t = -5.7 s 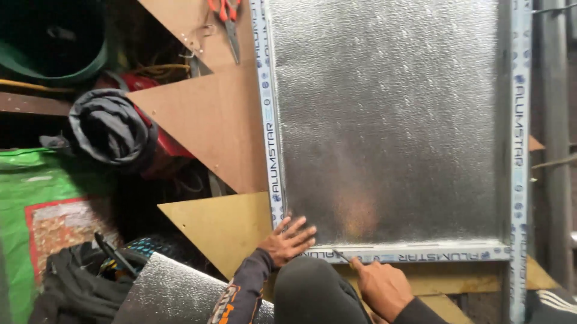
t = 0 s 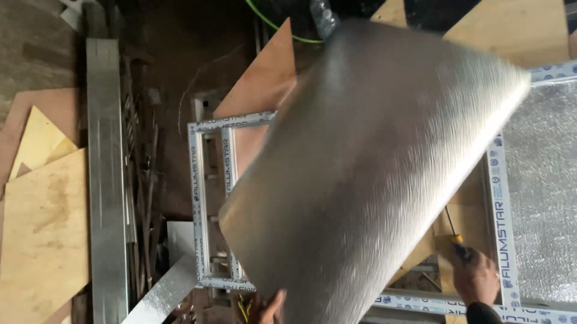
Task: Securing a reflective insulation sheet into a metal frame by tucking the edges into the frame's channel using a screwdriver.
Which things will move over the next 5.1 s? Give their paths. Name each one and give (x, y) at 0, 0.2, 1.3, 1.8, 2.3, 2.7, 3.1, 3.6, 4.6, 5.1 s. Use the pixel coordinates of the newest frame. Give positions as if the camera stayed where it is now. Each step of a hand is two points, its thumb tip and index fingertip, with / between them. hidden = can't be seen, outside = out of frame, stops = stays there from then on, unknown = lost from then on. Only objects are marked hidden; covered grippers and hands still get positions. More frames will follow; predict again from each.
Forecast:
yellow and black screwdriver: (459, 243) (460, 259) stops
reflective silver insulation sheet: hidden (370, 201) (324, 206) (330, 208) (336, 204) (328, 205) (328, 210) (323, 221) (336, 233) (276, 244)
right hand: (461, 254)/(473, 250) (477, 238)/(495, 224) (263, 253)/(261, 225) (236, 257)/(230, 237) (255, 252)/(248, 242) (258, 235)/(256, 213) (285, 213)/(284, 193) (309, 208)/(312, 190) (395, 226)/(397, 207) (321, 262)/(325, 223)

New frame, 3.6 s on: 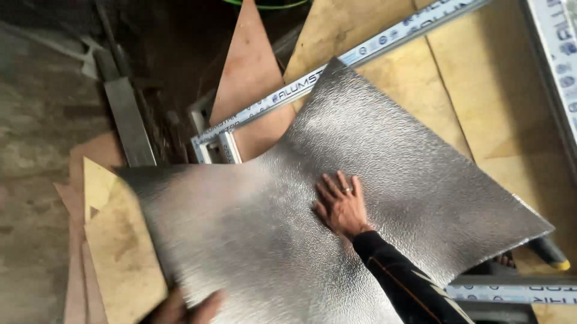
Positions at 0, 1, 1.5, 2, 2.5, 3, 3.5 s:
reflective silver insulation sheet: (325, 221) (334, 235) (268, 260) (282, 234) (335, 205) (370, 173) (364, 168)
left hand: (214, 298)/(205, 268) (268, 264)/(237, 248) (238, 313)/(213, 283) (252, 271)/(227, 249) (266, 254)/(248, 236) (245, 218)/(235, 206) (262, 221)/(258, 225)
right hand: (312, 205)/(315, 183) (406, 215)/(408, 188) (328, 269)/(319, 225) (373, 289)/(354, 234) (490, 259)/(477, 222) (572, 193)/outside (538, 198)/outside

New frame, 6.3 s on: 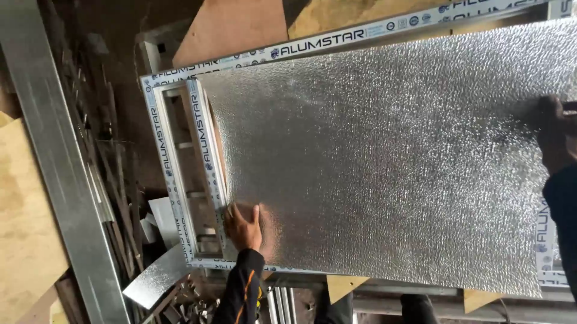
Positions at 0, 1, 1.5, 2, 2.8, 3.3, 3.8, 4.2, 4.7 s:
yellow and black screwdriver: hidden hidden hidden hidden hidden (546, 255) (541, 277) (538, 294) outside
reflective silver insulation sheet: (383, 162) (374, 165) (365, 162) (373, 162) (359, 158) (383, 148) (389, 150) (369, 149) (379, 157)
left hand: (257, 207)/(232, 203) (255, 285)/(247, 272) (226, 273)/(215, 272) (241, 274)/(231, 262) (387, 277)/(394, 241) (384, 255)/(408, 244) (386, 261)/(409, 253) (391, 257)/(412, 244) (387, 255)/(418, 251)

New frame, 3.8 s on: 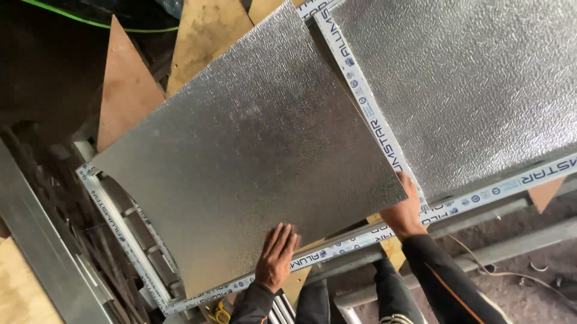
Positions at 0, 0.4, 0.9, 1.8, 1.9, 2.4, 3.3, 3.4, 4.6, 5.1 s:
yellow and black screwdriver: (407, 216) (415, 231) (444, 231) (430, 224) (436, 233) (433, 234) (427, 209) (426, 206) (425, 201) (431, 201)
reflective silver insulation sheet: (252, 157) (249, 160) (255, 164) (254, 173) (259, 169) (258, 171) (261, 167) (259, 163) (262, 172) (266, 164)
left hand: (286, 247)/(293, 234) (301, 242)/(309, 225) (295, 242)/(307, 230) (303, 256)/(311, 245) (307, 258)/(311, 248) (305, 257)/(314, 242) (313, 252)/(313, 232) (313, 251)/(316, 232) (380, 244)/(387, 215) (386, 233)/(385, 214)
right hand: (387, 199)/(390, 180) (417, 232)/(423, 221) (432, 224)/(435, 227) (406, 220)/(419, 217) (410, 233)/(423, 227) (410, 231)/(420, 229) (405, 213)/(422, 212) (402, 214)/(422, 213) (398, 208)/(423, 210) (402, 209)/(430, 211)

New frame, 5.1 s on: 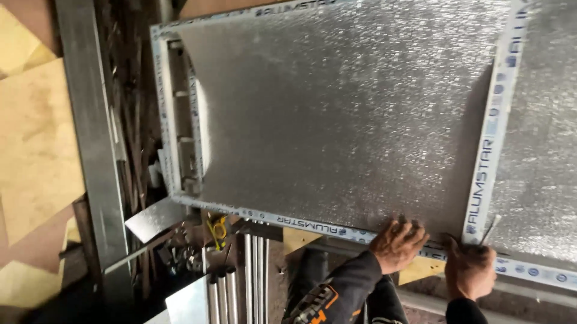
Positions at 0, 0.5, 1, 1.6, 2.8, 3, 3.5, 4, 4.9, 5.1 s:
yellow and black screwdriver: (480, 247) (491, 307) (463, 301) (459, 281) (455, 266) (456, 267) (452, 262) (456, 264) (462, 266) (465, 266)
reflective silver insulation sheet: (334, 121) (325, 118) (321, 111) (318, 108) (314, 110) (315, 110) (317, 111) (316, 110) (314, 117) (314, 115)
right hand: (444, 237)/(470, 254) (473, 311)/(475, 304) (455, 311)/(473, 291) (460, 302)/(471, 284) (458, 280)/(457, 275) (453, 279)/(458, 274) (451, 276)/(456, 270) (462, 276)/(457, 266) (467, 280)/(465, 268) (468, 280)/(465, 276)

